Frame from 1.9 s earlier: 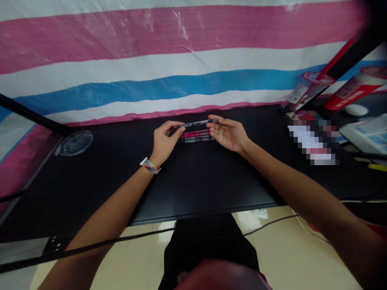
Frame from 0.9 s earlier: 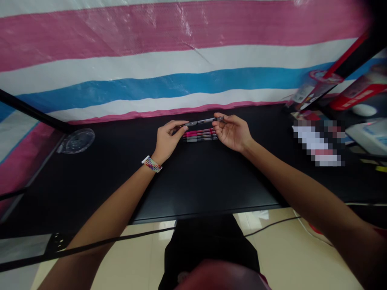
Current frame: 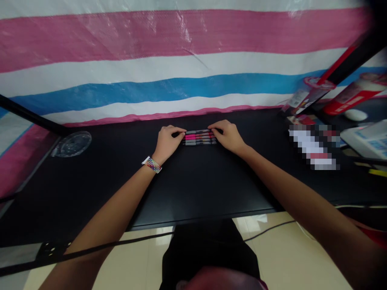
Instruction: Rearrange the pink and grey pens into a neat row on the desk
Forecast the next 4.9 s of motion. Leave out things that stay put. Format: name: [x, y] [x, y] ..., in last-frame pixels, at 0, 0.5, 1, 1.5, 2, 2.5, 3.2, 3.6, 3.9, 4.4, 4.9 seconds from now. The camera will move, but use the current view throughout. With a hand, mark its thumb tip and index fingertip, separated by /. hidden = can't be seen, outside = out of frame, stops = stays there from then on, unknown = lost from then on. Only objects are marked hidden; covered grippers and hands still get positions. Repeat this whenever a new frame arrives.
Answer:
grey pen: [198, 131] [199, 132] [199, 138] stops
grey pen: [199, 143] [199, 143] [199, 150] [195, 155] [197, 154] [200, 134] [197, 129] [197, 129] [196, 129] [197, 125] [198, 126]
grey pen: [199, 141] [199, 141] [199, 147] stops
pink pen: [198, 138] [198, 138] [199, 144] stops
pink pen: [198, 135] [198, 135] [198, 142] stops
left hand: [183, 133]/[187, 132] [179, 125]/[179, 117] [184, 133]/[192, 131] [182, 133]/[187, 134] [194, 140]/[195, 141] [189, 135]/[190, 134] [189, 132]/[186, 132] [185, 129]/[182, 133] [184, 127]/[181, 133] [180, 125]/[178, 131] [180, 128]/[181, 126]
right hand: [214, 130]/[206, 130] [217, 126]/[211, 116] [209, 139]/[202, 128] [198, 158]/[197, 160] [202, 155]/[196, 156] [210, 132]/[208, 131] [211, 130]/[210, 126] [212, 129]/[211, 125] [212, 129]/[210, 125] [214, 126]/[214, 123] [216, 125]/[216, 122]

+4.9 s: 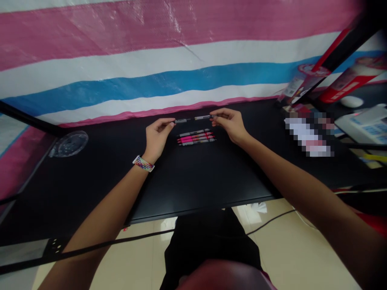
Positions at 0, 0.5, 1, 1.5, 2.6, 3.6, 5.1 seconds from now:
grey pen: [193, 119] [192, 122] [191, 122] [193, 123] [198, 119] [192, 121] [192, 131]
left hand: [175, 123]/[176, 121] [179, 123]/[177, 117] [185, 127]/[172, 109] [180, 124]/[181, 129] [182, 125]/[181, 122] [180, 124]/[180, 121] [172, 133]/[181, 132]
right hand: [210, 118]/[211, 115] [206, 121]/[206, 118] [206, 122]/[206, 119] [207, 123]/[206, 119] [216, 112]/[210, 111] [207, 119]/[205, 118] [198, 149]/[196, 151]

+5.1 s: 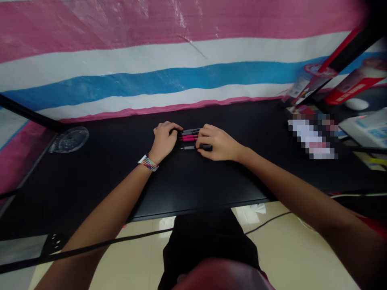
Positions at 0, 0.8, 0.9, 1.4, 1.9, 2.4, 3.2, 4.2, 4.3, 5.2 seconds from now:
grey pen: [194, 147] [199, 125] [199, 125] [197, 125] [196, 123] [194, 123] [195, 121] [195, 116] [195, 123] [193, 122]
left hand: [174, 131]/[183, 131] [187, 129]/[187, 126] [186, 128]/[186, 125] [185, 128]/[187, 125] [186, 126]/[184, 123] [180, 119]/[181, 127] [182, 123]/[178, 122] [176, 122]/[175, 120] [180, 124]/[178, 125] [180, 121]/[178, 110]
right hand: [200, 149]/[198, 150] [208, 122]/[207, 125] [209, 122]/[208, 122] [207, 125]/[207, 121] [207, 123]/[207, 119] [208, 122]/[208, 118] [210, 120]/[209, 117] [215, 117]/[214, 113] [211, 121]/[210, 117] [209, 122]/[208, 118]

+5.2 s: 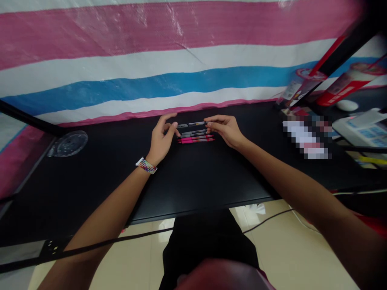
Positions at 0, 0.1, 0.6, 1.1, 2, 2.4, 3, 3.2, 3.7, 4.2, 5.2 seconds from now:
left hand: [178, 124]/[177, 113] [183, 129]/[178, 111] [183, 129]/[183, 128] [182, 127]/[181, 125] [184, 127]/[182, 125] [183, 127]/[181, 124] [182, 127]/[181, 124] [181, 126]/[180, 123] [179, 129]/[181, 128] [179, 131]/[183, 130] [180, 124]/[187, 121]
right hand: [206, 125]/[205, 120] [207, 125]/[206, 120] [207, 124]/[206, 121] [216, 118]/[203, 117] [213, 114]/[208, 116] [213, 114]/[206, 115] [213, 115]/[209, 113] [213, 112]/[206, 114] [209, 126]/[204, 125] [211, 127]/[204, 127] [208, 125]/[201, 117]

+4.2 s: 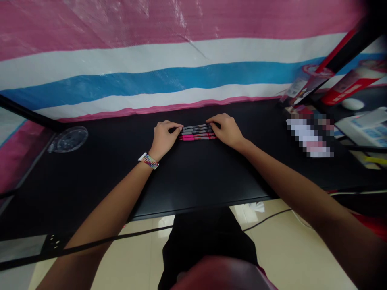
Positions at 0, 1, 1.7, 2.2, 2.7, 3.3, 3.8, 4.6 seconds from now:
pink pen: [198, 139] [198, 139] [193, 144] [195, 135] [196, 125] [196, 122] [194, 119] [194, 119]
left hand: [180, 127]/[184, 127] [181, 121]/[188, 118] [175, 119]/[177, 120] [196, 134]/[195, 138] [185, 126]/[187, 125] [185, 122]/[185, 127] [183, 122]/[181, 122] [180, 119]/[177, 123]
right hand: [212, 124]/[205, 124] [209, 122]/[203, 114] [198, 146]/[192, 148] [200, 138]/[193, 137] [206, 126]/[203, 122] [206, 123]/[206, 117] [207, 121]/[207, 116] [209, 120]/[207, 116]

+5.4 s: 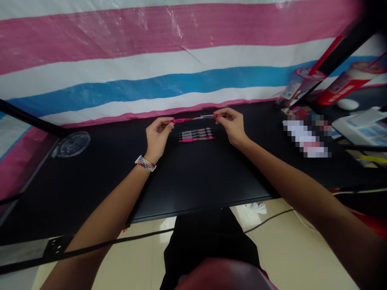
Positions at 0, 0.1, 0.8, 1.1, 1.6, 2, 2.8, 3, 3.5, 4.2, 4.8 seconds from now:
left hand: [173, 123]/[173, 120] [176, 124]/[175, 121] [183, 129]/[177, 115] [184, 128]/[176, 113] [182, 127]/[183, 128] [182, 127]/[183, 126] [184, 126]/[182, 124] stops
right hand: [214, 117]/[214, 114] [212, 119]/[213, 115] [206, 125]/[205, 121] [206, 126]/[205, 121] [206, 125]/[206, 122] [215, 116]/[205, 114] [214, 113]/[201, 113] [214, 113]/[201, 115] [214, 113]/[199, 113] stops

